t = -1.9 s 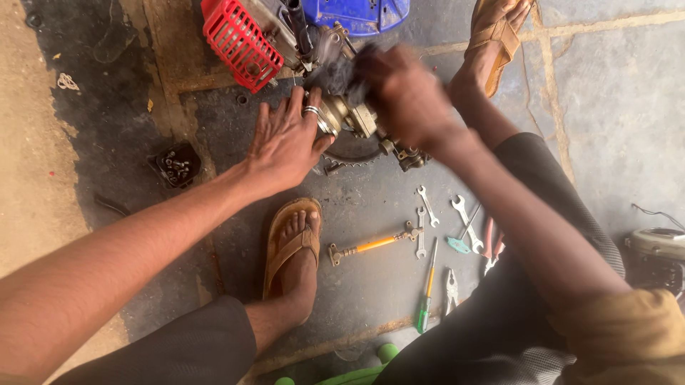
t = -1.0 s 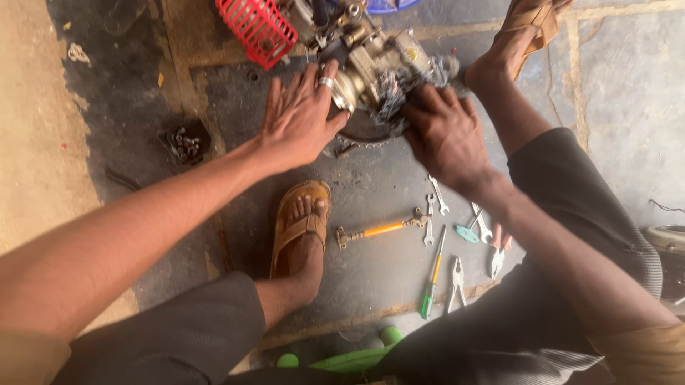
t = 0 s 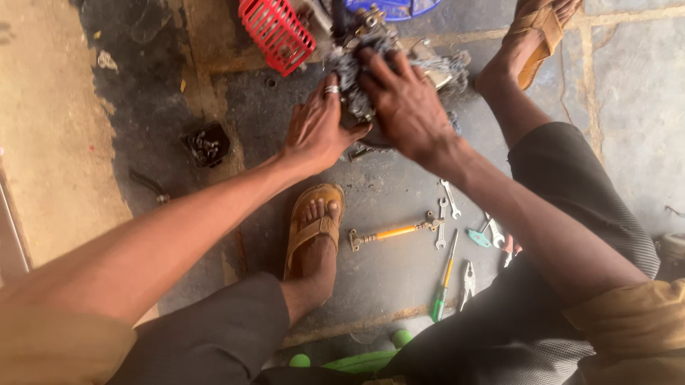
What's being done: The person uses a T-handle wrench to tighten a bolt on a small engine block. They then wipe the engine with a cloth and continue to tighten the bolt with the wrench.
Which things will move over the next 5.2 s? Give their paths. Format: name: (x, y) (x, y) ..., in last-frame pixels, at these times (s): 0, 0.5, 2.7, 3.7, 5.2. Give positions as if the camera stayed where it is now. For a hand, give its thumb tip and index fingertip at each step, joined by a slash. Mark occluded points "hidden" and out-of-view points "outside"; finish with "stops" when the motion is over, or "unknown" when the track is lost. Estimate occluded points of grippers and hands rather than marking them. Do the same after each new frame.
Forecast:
blue-grey cloth rag: (362, 73) (394, 91) hidden (457, 106) (457, 106)
metal engine block with brass fittings: (391, 73) (407, 76) (410, 90) (403, 80) (412, 101)
left hand: (371, 133)/(330, 73) (398, 149)/(358, 77) (379, 138)/(356, 75) (416, 151)/(422, 112) (381, 152)/(407, 135)
right hand: (380, 108)/(359, 77) (400, 143)/(400, 107) unknown

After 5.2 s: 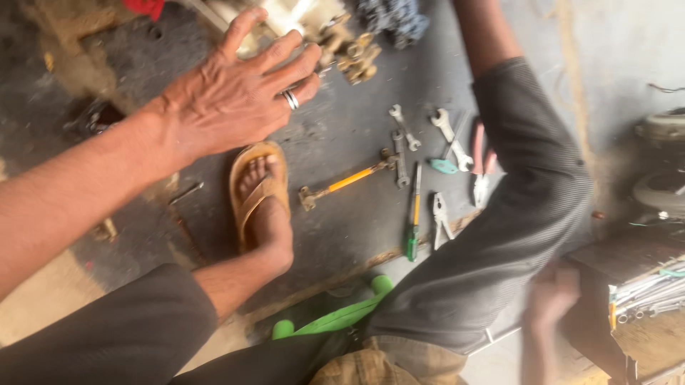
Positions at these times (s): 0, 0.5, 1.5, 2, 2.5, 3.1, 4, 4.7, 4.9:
long T-handle socket wrench: hidden hidden (469, 298) (485, 256) (509, 283) (416, 196) (396, 166) (396, 176) (379, 170)
metal engine block with brass fittings: (294, 27) (349, 37) (305, 17) (325, 30) (349, 46) (317, 13) (288, 13) (269, 26) (263, 31)
left hand: (275, 102)/(301, 73) (330, 63)/(348, 4) (300, 32)/outside unknown
right hand: (504, 254)/(510, 245) (473, 325)/(479, 319) (470, 334)/(480, 325) (447, 301)/(461, 291) (515, 320)/(503, 304) (472, 255)/(455, 262) (454, 230)/(446, 244) (449, 253)/(457, 230) (456, 237)/(447, 221)

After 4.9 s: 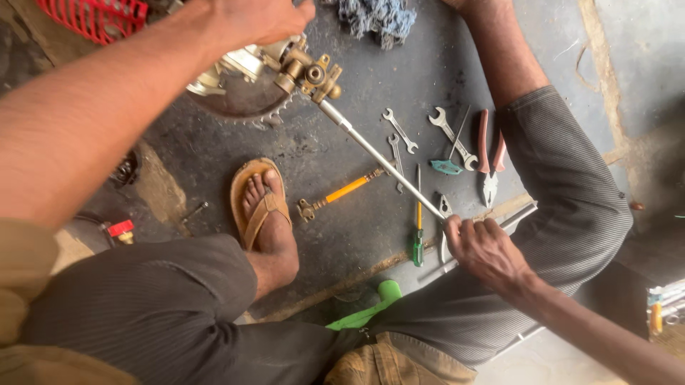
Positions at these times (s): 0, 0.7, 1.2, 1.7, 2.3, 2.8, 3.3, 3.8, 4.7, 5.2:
long T-handle socket wrench: (390, 169) (415, 174) (396, 185) (396, 185) (390, 195) (387, 190) (385, 192) (383, 195) (386, 190) (369, 196)
metal engine block with brass fittings: (252, 51) (282, 54) stops
left hand: (302, 6)/(279, 19) (451, 213)/(429, 189) (446, 198)/(409, 200) (439, 203)/(403, 202) (419, 197)/(390, 194) (414, 194)/(386, 191) (412, 187)/(383, 189) (407, 187)/(378, 191) (405, 181)/(377, 185) (391, 193)/(361, 196)
right hand: (472, 235)/(462, 218) (497, 268)/(492, 233) (464, 337)/(478, 312) (496, 287)/(461, 261) (465, 287)/(436, 268) (429, 293)/(425, 275) (429, 295)/(423, 288) (407, 309)/(401, 296) (500, 306)/(482, 269) (430, 318)/(419, 305)

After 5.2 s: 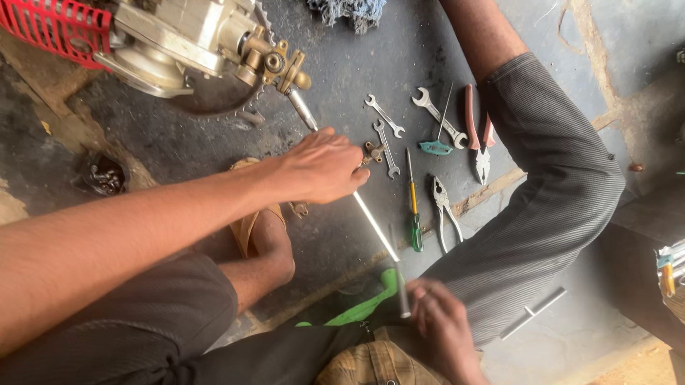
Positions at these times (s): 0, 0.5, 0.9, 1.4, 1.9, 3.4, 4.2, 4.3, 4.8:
long T-handle socket wrench: (347, 180) (366, 170) (367, 170) (369, 162) (364, 172) (427, 195) (362, 161) stops
long steel bolt: hidden hidden hidden hidden hidden hidden hidden (288, 98) (230, 158)
left hand: (364, 173)/(334, 180) (374, 166)/(343, 173) (376, 161)/(352, 167) (372, 155)/(345, 167) (367, 160)/(352, 167) (263, 101)/(274, 100) (312, 116)/(288, 123) (312, 121)/(295, 129) (333, 129)/(316, 136)
right hand: (419, 295)/(409, 284) (455, 302)/(448, 308) (452, 258)/(420, 263) (486, 287)/(472, 289) (475, 240)/(452, 225) (493, 247)/(489, 239) (416, 206)/(417, 196) (414, 205)/(417, 195) (405, 200)/(407, 190)

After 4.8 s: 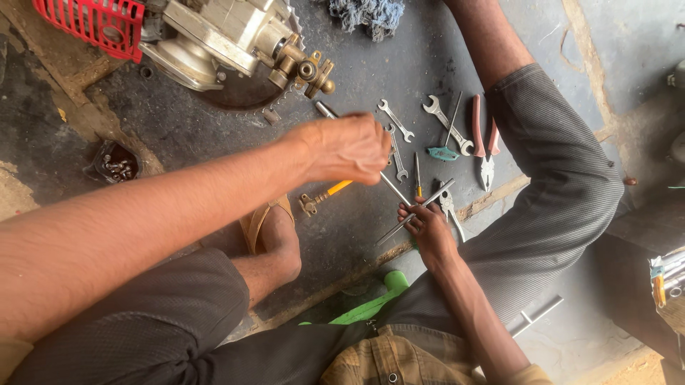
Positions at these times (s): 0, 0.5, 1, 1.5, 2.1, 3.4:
long T-handle socket wrench: (375, 169) (366, 160) (373, 164) (359, 167) (357, 164) (353, 178)
metal engine block with brass fittings: (223, 30) (223, 30) (223, 30) (223, 30) (223, 30) (257, 61)
long steel bolt: (250, 158) (203, 201) (165, 236) (179, 221) stops
left hand: (352, 133)/(337, 139) (207, 194)/(206, 200) (137, 251)/(151, 246) (162, 238)/(166, 229) (169, 63)/(251, 6) (316, 34)/(240, 28)
right hand: (415, 207)/(416, 198) (415, 212)/(412, 211) (420, 214)/(436, 197) (402, 216)/(415, 193) (376, 202)/(386, 177) (377, 211)/(388, 202)

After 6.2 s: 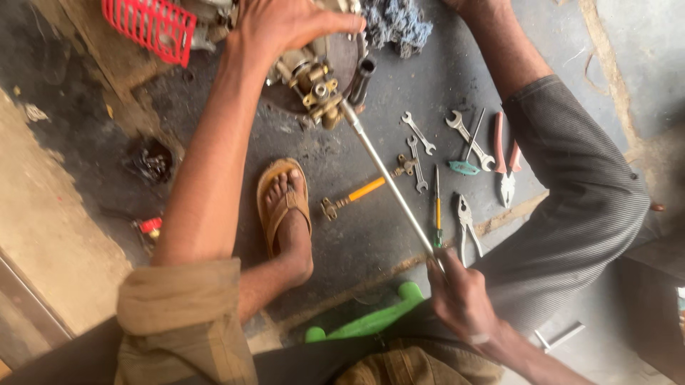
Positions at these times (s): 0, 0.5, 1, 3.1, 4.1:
long T-handle socket wrench: (394, 187) (396, 167) (405, 177) (395, 207) (421, 168)
metal engine block with brass fittings: (302, 53) (311, 54) (310, 58) (275, 97) (289, 101)
toothed sprocket stand with legs: (326, 70) (326, 70) (326, 70) hidden (355, 22)
left hand: (356, 21)/(335, 10) outside (343, 13)/outside unknown
right hand: (434, 263)/(431, 253) (441, 253)/(438, 233) (468, 255)/(450, 215) (456, 252)/(441, 242) (449, 219)/(445, 211)

